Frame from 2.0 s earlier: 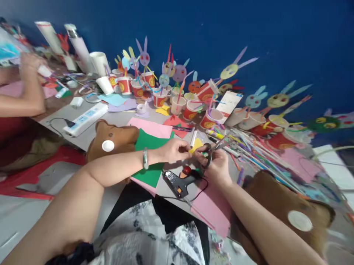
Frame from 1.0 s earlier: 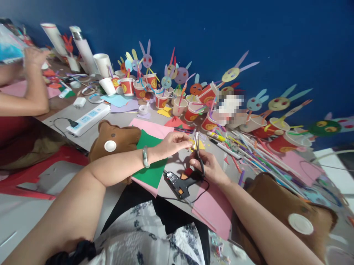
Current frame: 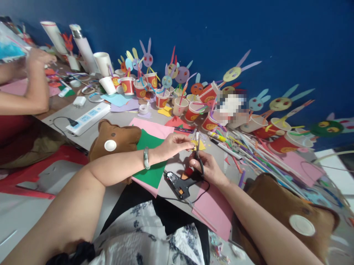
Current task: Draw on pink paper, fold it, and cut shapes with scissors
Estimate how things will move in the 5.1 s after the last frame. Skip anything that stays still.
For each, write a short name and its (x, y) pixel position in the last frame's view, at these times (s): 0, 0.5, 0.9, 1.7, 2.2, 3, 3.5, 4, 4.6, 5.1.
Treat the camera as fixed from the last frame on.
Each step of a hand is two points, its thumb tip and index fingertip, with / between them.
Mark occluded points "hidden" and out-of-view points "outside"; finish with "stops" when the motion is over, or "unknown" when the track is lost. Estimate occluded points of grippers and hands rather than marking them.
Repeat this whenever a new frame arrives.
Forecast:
right hand: (189, 160)/(190, 162) (189, 159)/(192, 163) (189, 159)/(193, 164) (189, 161)/(193, 164) (188, 162)/(193, 166) (189, 161)/(195, 167) stops

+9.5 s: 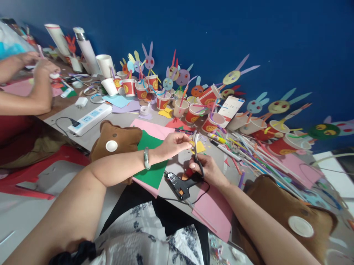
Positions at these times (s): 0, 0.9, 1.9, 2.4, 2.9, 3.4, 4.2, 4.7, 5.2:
black-handled scissors: (196, 153) (196, 153) (196, 153) (195, 153) (204, 153) (206, 153) (206, 153) (207, 153) (199, 151)
small yellow paper piece: (192, 144) (194, 145) (193, 145) (193, 146) (194, 150) (194, 154) (194, 154) (193, 152) (195, 145)
left hand: (193, 145)/(191, 145) (194, 148)/(191, 147) (193, 146)/(190, 143) (193, 146)/(190, 144) (194, 150)/(192, 149) (191, 158)/(194, 153) (191, 156)/(192, 155) (194, 155)/(190, 155) (195, 146)/(191, 147)
right hand: (188, 165)/(192, 167) (189, 162)/(193, 167) (189, 163)/(192, 166) (188, 163)/(194, 168) (192, 156)/(196, 163) (192, 156)/(194, 160) (193, 158)/(194, 159) (194, 157)/(197, 159) (190, 158)/(190, 161)

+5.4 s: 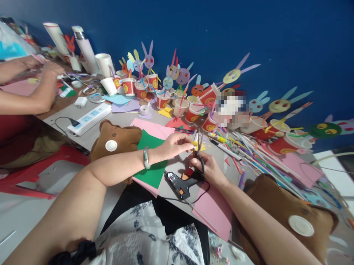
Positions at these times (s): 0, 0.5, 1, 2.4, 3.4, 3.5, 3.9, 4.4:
right hand: (190, 158)/(190, 161) (189, 160)/(190, 162) (191, 159)/(190, 163) (189, 160)/(192, 165) (188, 160)/(195, 167) (189, 159)/(194, 166) (188, 162)/(190, 165) (188, 161)/(190, 165)

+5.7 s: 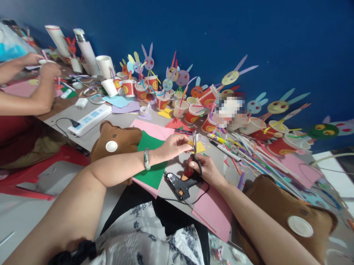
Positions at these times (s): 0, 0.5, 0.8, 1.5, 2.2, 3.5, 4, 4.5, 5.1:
black-handled scissors: (195, 153) (195, 153) (195, 153) (195, 153) (195, 154) (195, 154) (195, 153) (198, 153) (212, 151)
left hand: (194, 147)/(189, 147) (194, 147)/(190, 148) (193, 148)/(190, 148) (193, 148)/(189, 148) (194, 150)/(190, 149) (194, 151)/(191, 150) (194, 150)/(190, 150) (195, 149)/(190, 150) (196, 154)/(191, 157)
right hand: (188, 162)/(190, 166) (188, 162)/(190, 165) (188, 162)/(190, 166) (187, 161)/(190, 166) (187, 162)/(190, 166) (187, 162)/(191, 166) (188, 162)/(191, 166) (191, 160)/(191, 165) (196, 152)/(197, 157)

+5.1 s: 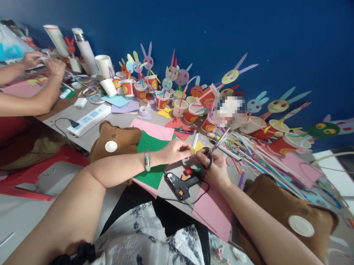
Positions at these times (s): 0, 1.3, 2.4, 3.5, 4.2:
black-handled scissors: (212, 150) (202, 152) (197, 153) stops
left hand: (196, 153)/(191, 156) (196, 146)/(192, 148) stops
right hand: (196, 152)/(197, 156) (192, 156)/(192, 158) (188, 161)/(191, 165) stops

